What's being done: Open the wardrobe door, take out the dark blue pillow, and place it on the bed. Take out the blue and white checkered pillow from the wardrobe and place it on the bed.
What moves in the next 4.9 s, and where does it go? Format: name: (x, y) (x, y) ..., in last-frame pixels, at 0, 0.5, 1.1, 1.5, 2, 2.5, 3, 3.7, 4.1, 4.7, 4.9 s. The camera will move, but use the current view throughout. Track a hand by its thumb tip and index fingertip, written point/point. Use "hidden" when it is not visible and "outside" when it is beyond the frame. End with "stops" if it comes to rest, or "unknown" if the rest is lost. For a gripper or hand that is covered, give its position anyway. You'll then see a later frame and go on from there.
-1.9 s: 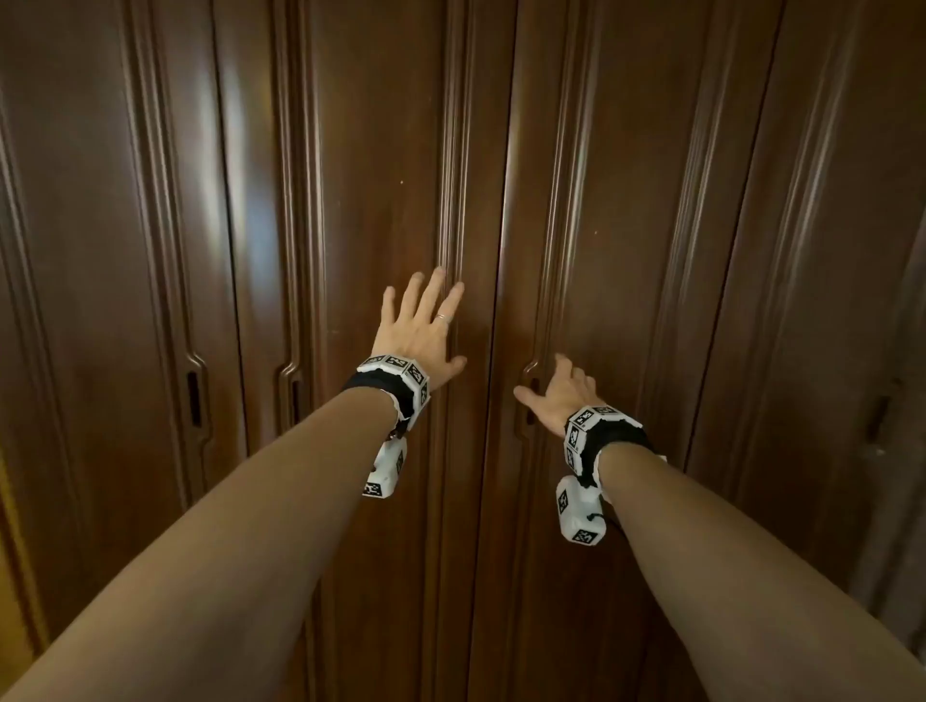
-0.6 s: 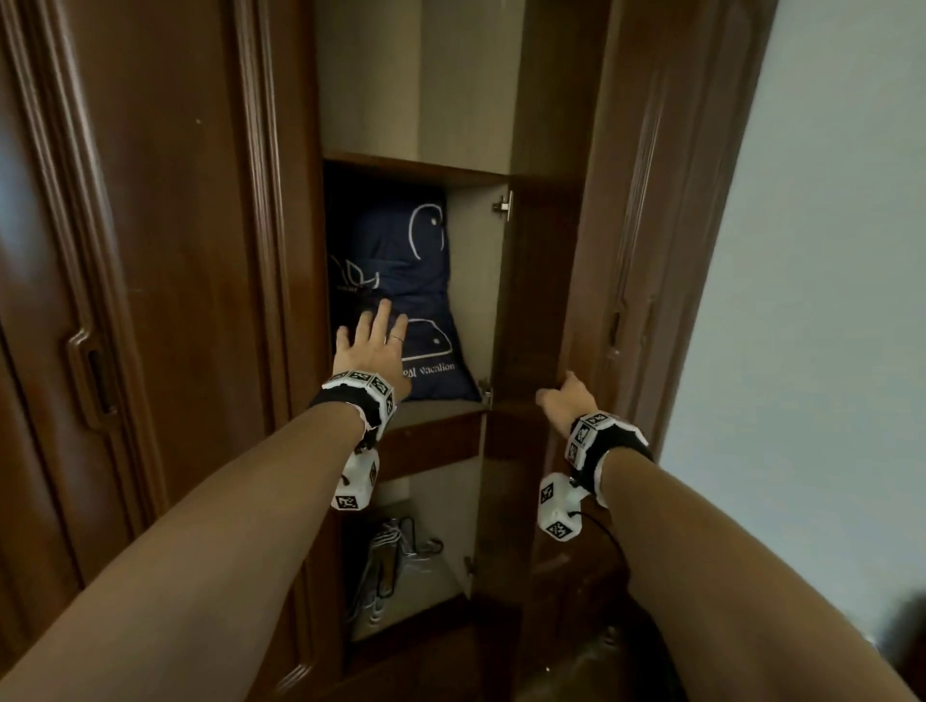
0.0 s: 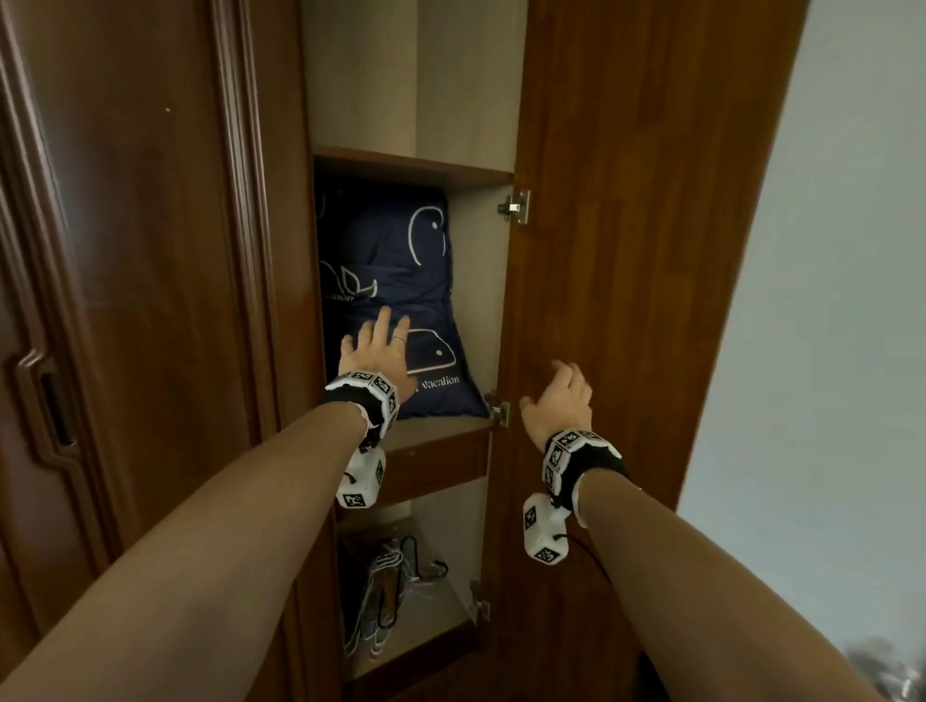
dark blue whale-print pillow: (391, 297) (391, 297) (395, 297) (398, 298) (401, 341) (570, 531) hidden hidden hidden hidden hidden
left hand: (417, 378)/(402, 314) (402, 363)/(383, 322) (400, 394)/(379, 364) (405, 380)/(373, 372) (429, 405)/(375, 390) (655, 574)/(583, 583) unknown
right hand: (526, 399)/(556, 362) (439, 369)/(463, 343) (419, 374)/(441, 362) (433, 373)/(433, 371) (463, 399)/(474, 407) (792, 677)/(819, 695) unknown

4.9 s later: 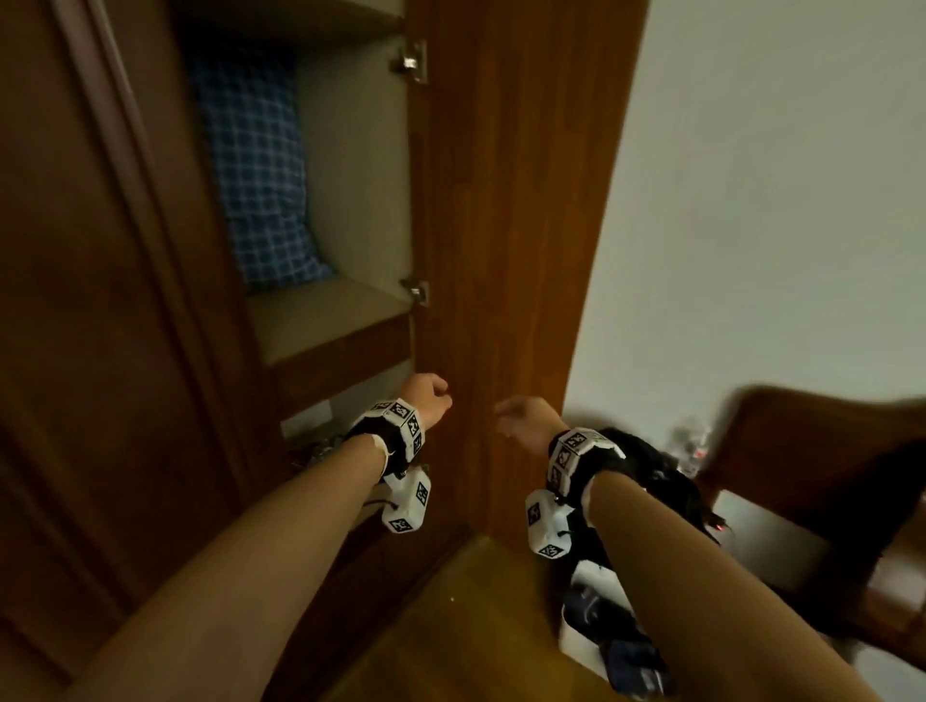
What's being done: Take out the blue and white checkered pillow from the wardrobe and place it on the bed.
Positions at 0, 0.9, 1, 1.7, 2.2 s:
blue and white checkered pillow: (258, 174) (258, 174) (258, 174) (259, 166) (301, 192)
left hand: (447, 400)/(446, 389) (301, 276)/(272, 245) (295, 275)/(268, 236) (278, 274)/(247, 243) (320, 309)/(283, 267)
right hand: (497, 432)/(494, 422) (326, 263)/(331, 260) (314, 257)/(320, 256) (300, 255)/(302, 261) (339, 276)/(337, 273)

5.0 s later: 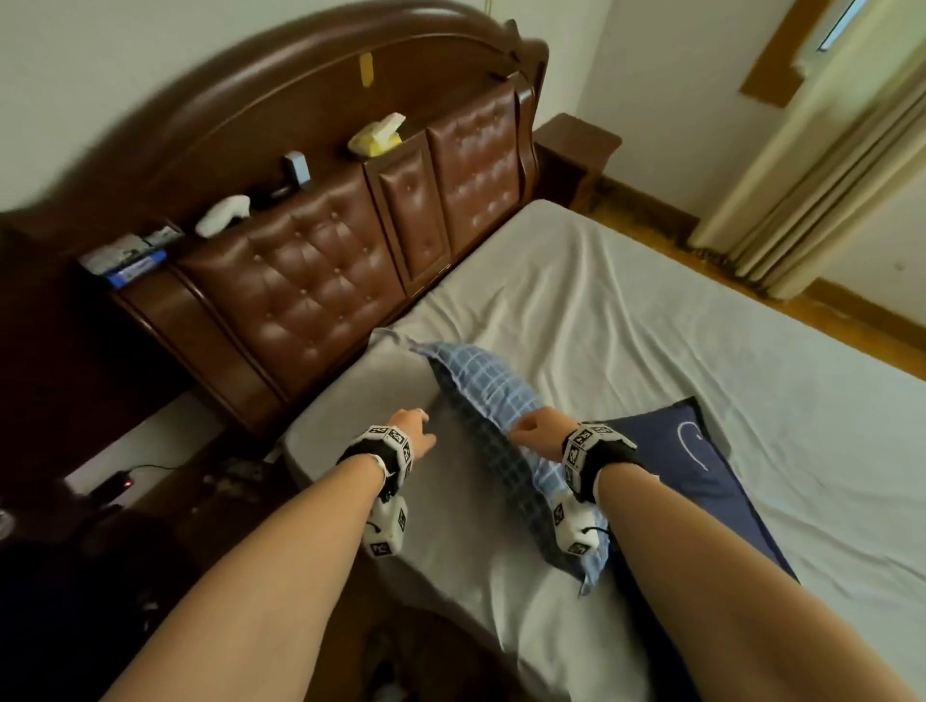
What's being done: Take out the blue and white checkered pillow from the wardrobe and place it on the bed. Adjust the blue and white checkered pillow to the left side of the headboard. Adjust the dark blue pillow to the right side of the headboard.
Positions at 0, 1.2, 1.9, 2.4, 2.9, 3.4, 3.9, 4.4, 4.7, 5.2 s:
dark blue whale-print pillow: (687, 499) (687, 499) (687, 499) (687, 499) (687, 499) (687, 499) (687, 499) (687, 499) (687, 499) (695, 543)
blue and white checkered pillow: (506, 441) (481, 456) (420, 336) (406, 338) (407, 353) (399, 362) (395, 371) (382, 371) stops
left hand: (435, 436)/(422, 416) (451, 462)/(439, 471) (405, 317)/(390, 296) (363, 335)/(362, 327) (367, 338)/(349, 335) (359, 343)/(337, 343) (351, 351)/(331, 347) (422, 344)/(419, 340) (532, 401)/(528, 402) (692, 531)/(655, 528)
right hand: (509, 435)/(512, 445) (527, 474)/(537, 470) (432, 377)/(438, 373) (416, 364)/(430, 365) (392, 365)/(425, 370) (388, 383)/(408, 378) (384, 396)/(404, 392) (443, 390)/(465, 391) (569, 445)/(591, 444) (730, 590)/(782, 601)

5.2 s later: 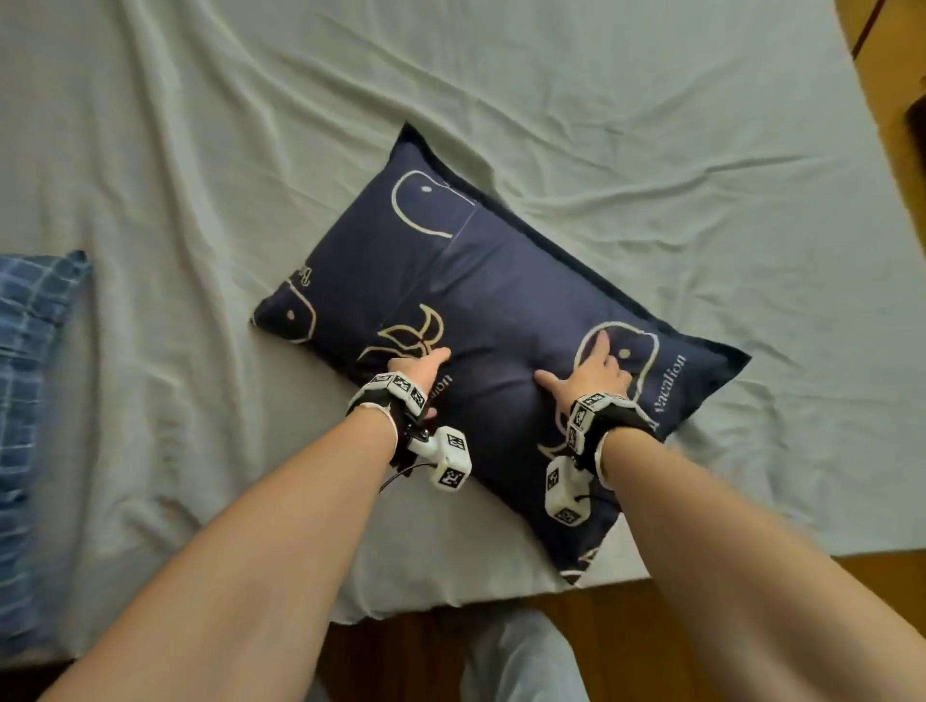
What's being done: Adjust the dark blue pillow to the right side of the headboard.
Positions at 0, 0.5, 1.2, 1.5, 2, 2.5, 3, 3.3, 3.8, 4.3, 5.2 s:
dark blue whale-print pillow: (492, 333) (443, 340) (395, 364) (294, 451) (257, 490) (217, 467) outside outside outside outside outside
left hand: (453, 344)/(425, 363) (414, 342)/(383, 372) (266, 456)/(263, 461) (92, 491)/(121, 507) (123, 587)/(42, 588) outside outside outside outside outside outside
right hand: (539, 374)/(601, 335) (455, 410)/(464, 400) (416, 521)/(503, 453) (160, 686)/(233, 588) (208, 585)/(298, 501) (139, 486)/(160, 461) outside outside outside outside outside/(23, 99)

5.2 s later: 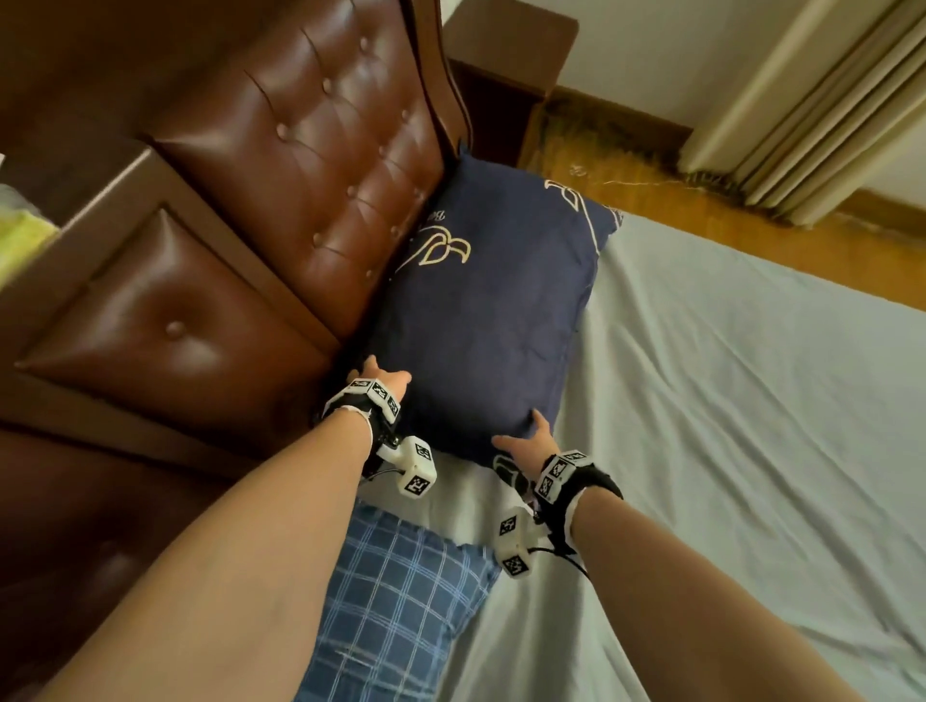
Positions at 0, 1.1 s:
blue and white checkered pillow: (391, 615) (381, 676)
left hand: (405, 376)/(367, 356) (343, 487)/(313, 482)
right hand: (495, 436)/(536, 411) (439, 535)/(478, 522)

